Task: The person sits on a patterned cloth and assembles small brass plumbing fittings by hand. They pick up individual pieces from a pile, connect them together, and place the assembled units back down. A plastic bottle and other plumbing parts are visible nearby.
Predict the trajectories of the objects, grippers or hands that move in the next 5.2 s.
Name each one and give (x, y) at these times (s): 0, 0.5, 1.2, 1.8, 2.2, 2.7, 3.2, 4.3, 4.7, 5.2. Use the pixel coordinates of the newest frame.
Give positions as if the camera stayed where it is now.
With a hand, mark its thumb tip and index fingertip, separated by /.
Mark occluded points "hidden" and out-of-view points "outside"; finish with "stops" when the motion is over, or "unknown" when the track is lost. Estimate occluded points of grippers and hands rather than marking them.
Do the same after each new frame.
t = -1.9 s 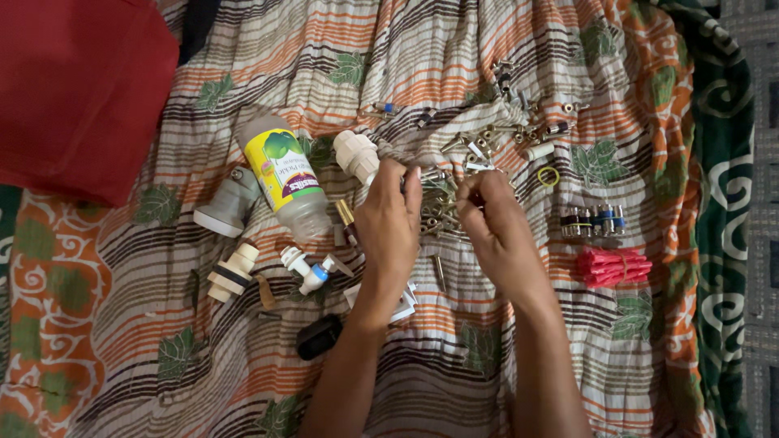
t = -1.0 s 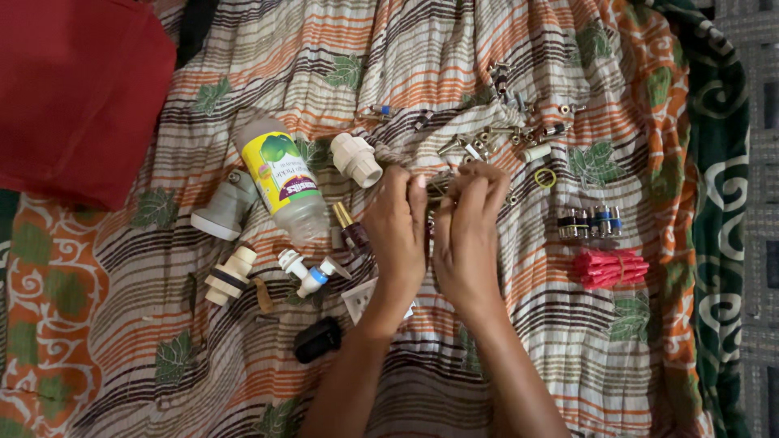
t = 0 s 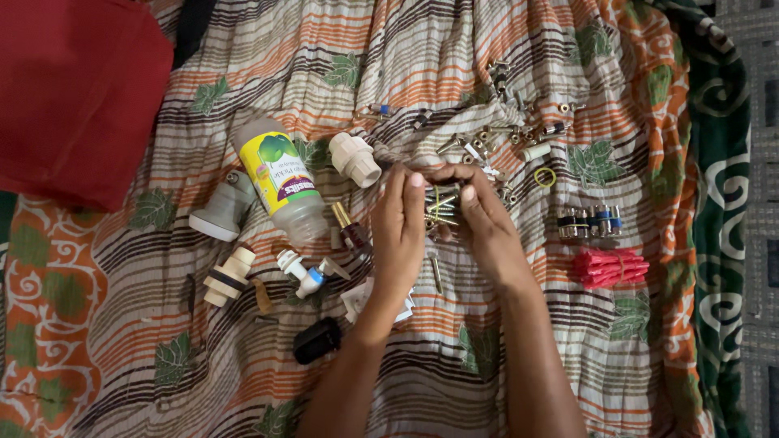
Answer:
bundle of long screws with yellow rubber band: (439, 203) (427, 190) (423, 189) (427, 186) (429, 189) (421, 180) (422, 182) (416, 180) (421, 184) (392, 178)
left hand: (416, 175)/(419, 177) (399, 171)/(405, 172) (406, 171)/(405, 185) (417, 178)/(418, 178) (425, 185)/(422, 176) (405, 172)/(405, 170) (406, 175)/(409, 173) (409, 179)/(403, 173) (412, 184)/(415, 186) (371, 171)/(374, 175)
right hand: (467, 182)/(439, 174) (421, 202)/(445, 137) (417, 207)/(425, 168) (438, 196)/(437, 182) (431, 204)/(434, 177) (476, 174)/(474, 164) (447, 185)/(455, 166) (443, 201)/(426, 191) (436, 209)/(449, 194) (489, 203)/(507, 197)

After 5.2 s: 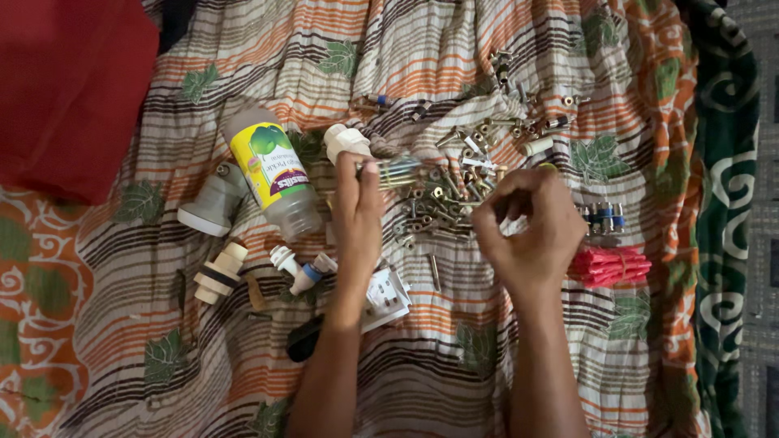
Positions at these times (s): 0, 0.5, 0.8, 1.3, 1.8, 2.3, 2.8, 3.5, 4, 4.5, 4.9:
bundle of long screws with yellow rubber band: (392, 173) (417, 174) (431, 175) (418, 184) (362, 168) (361, 179) (405, 195) (446, 188) (470, 202) (435, 178) (456, 182)
left hand: (371, 165)/(374, 169) (401, 170)/(398, 169) (421, 179)/(416, 172) (417, 171)/(406, 170) (342, 161)/(345, 173) (354, 173)/(359, 163) (436, 197)/(423, 188) (461, 197)/(460, 190) (476, 220)/(473, 189) (462, 203)/(446, 152) (500, 251)/(456, 162)
right hand: (491, 199)/(510, 194) (429, 204)/(440, 189) (439, 192)/(448, 187) (437, 191)/(444, 185) (405, 238)/(412, 232) (465, 196)/(476, 158) (506, 213)/(496, 140) (488, 195)/(499, 161) (539, 175)/(509, 176) (512, 171)/(498, 157) (527, 163)/(504, 161)

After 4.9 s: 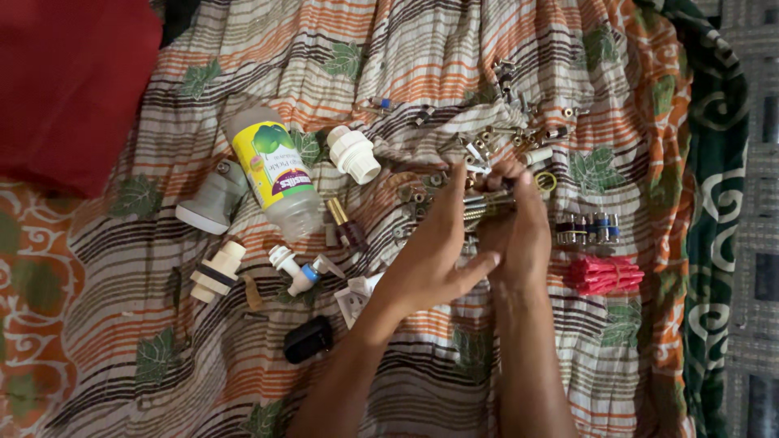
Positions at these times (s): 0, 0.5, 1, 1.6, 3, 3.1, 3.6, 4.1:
bundle of long screws with yellow rubber band: (483, 204) (482, 201) (458, 194) (463, 186) (430, 247) stops
brass bolt fitting: hidden hidden hidden hidden hidden (420, 182) (427, 160) (418, 157)
left hand: (496, 260)/(455, 169) (446, 197)/(456, 150) (459, 214)/(436, 150) (462, 214)/(452, 180) (394, 187)/(399, 185) (404, 173)/(403, 172) (403, 153)/(402, 144) (410, 166)/(408, 149)
right hand: (527, 174)/(504, 171) (509, 179)/(512, 171) (478, 176)/(463, 177) (510, 172)/(501, 132) (477, 178)/(481, 172) (469, 170)/(472, 163) (440, 163)/(438, 155) (431, 165)/(429, 144)

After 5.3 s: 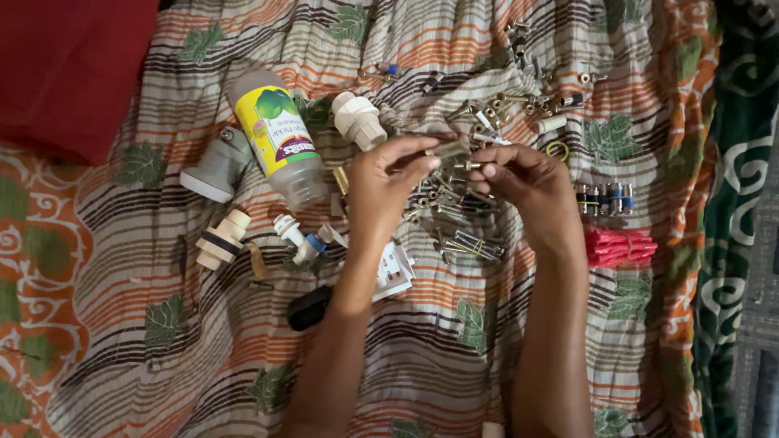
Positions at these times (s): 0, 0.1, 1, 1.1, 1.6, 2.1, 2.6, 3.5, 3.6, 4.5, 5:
brass bolt fitting: (448, 148) (427, 147) (409, 132) (408, 130) (401, 132) (406, 138) (410, 140) (417, 143) (418, 143) (410, 145) (409, 150)
left hand: (436, 162)/(434, 145) (417, 157)/(416, 142) (394, 141)/(393, 120) (394, 140)/(391, 118) (405, 142)/(397, 108) (399, 138)/(378, 107) (401, 144)/(393, 103) (405, 149)/(384, 119) (407, 147)/(385, 118) (385, 154)/(396, 130) (385, 157)/(395, 138)
right hand: (488, 171)/(482, 159) (491, 165)/(486, 152) (423, 161)/(422, 147) (423, 149)/(435, 138) (421, 147)/(419, 130) (434, 142)/(423, 129) (438, 139)/(428, 124) (430, 147)/(425, 132) (429, 148)/(426, 132) (420, 143)/(417, 136) (427, 149)/(414, 136)

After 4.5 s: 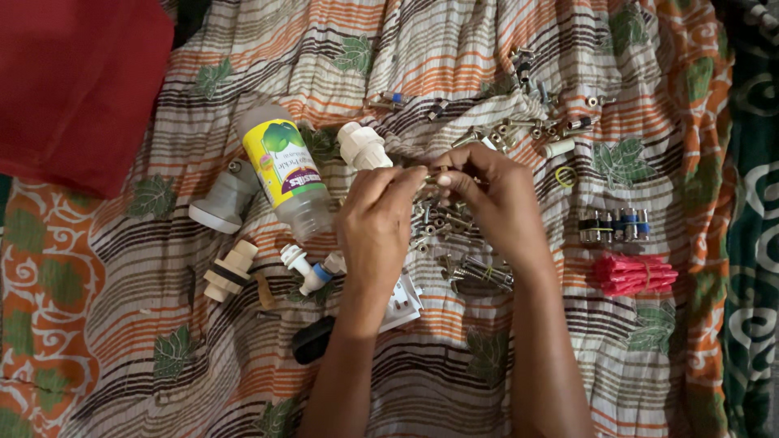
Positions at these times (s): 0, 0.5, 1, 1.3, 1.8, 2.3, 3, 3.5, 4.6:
right hand: (441, 176)/(438, 168) (448, 181)/(435, 169) (442, 177)/(437, 166) (446, 168)/(441, 173) (446, 168)/(444, 175) (478, 154)/(455, 166) (445, 172)/(446, 176) (472, 146)/(451, 175) (512, 136)/(460, 202)

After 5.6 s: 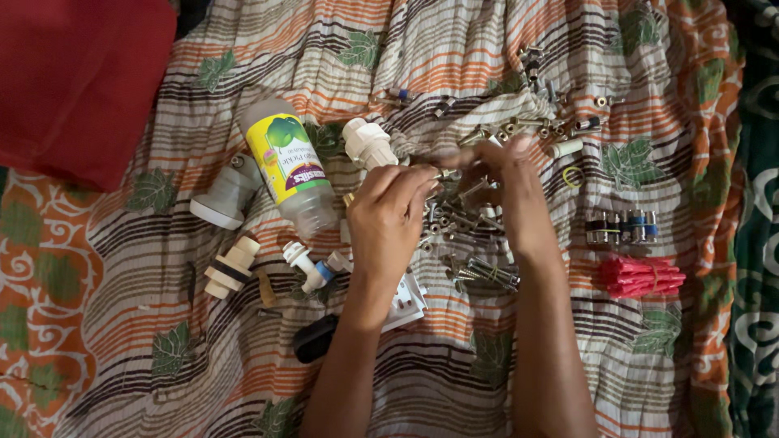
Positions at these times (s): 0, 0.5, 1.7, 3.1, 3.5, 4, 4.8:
brass bolt fitting: (443, 174) (441, 175) (463, 176) (425, 175) (482, 192) (477, 196) (442, 177)
small brass nut: (448, 174) (444, 175) (467, 173) (432, 174) (487, 191) (480, 195) (449, 176)
left hand: (427, 183)/(427, 169) (427, 183)/(427, 170) (458, 196)/(452, 182) (430, 189)/(428, 184) (474, 201)/(464, 183) (469, 207)/(463, 189) (452, 188)/(450, 185)
right hand: (530, 139)/(455, 172) (515, 142)/(460, 175) (477, 190)/(474, 182) (529, 166)/(532, 151) (483, 207)/(491, 193) (486, 210)/(491, 175) (533, 176)/(540, 166)

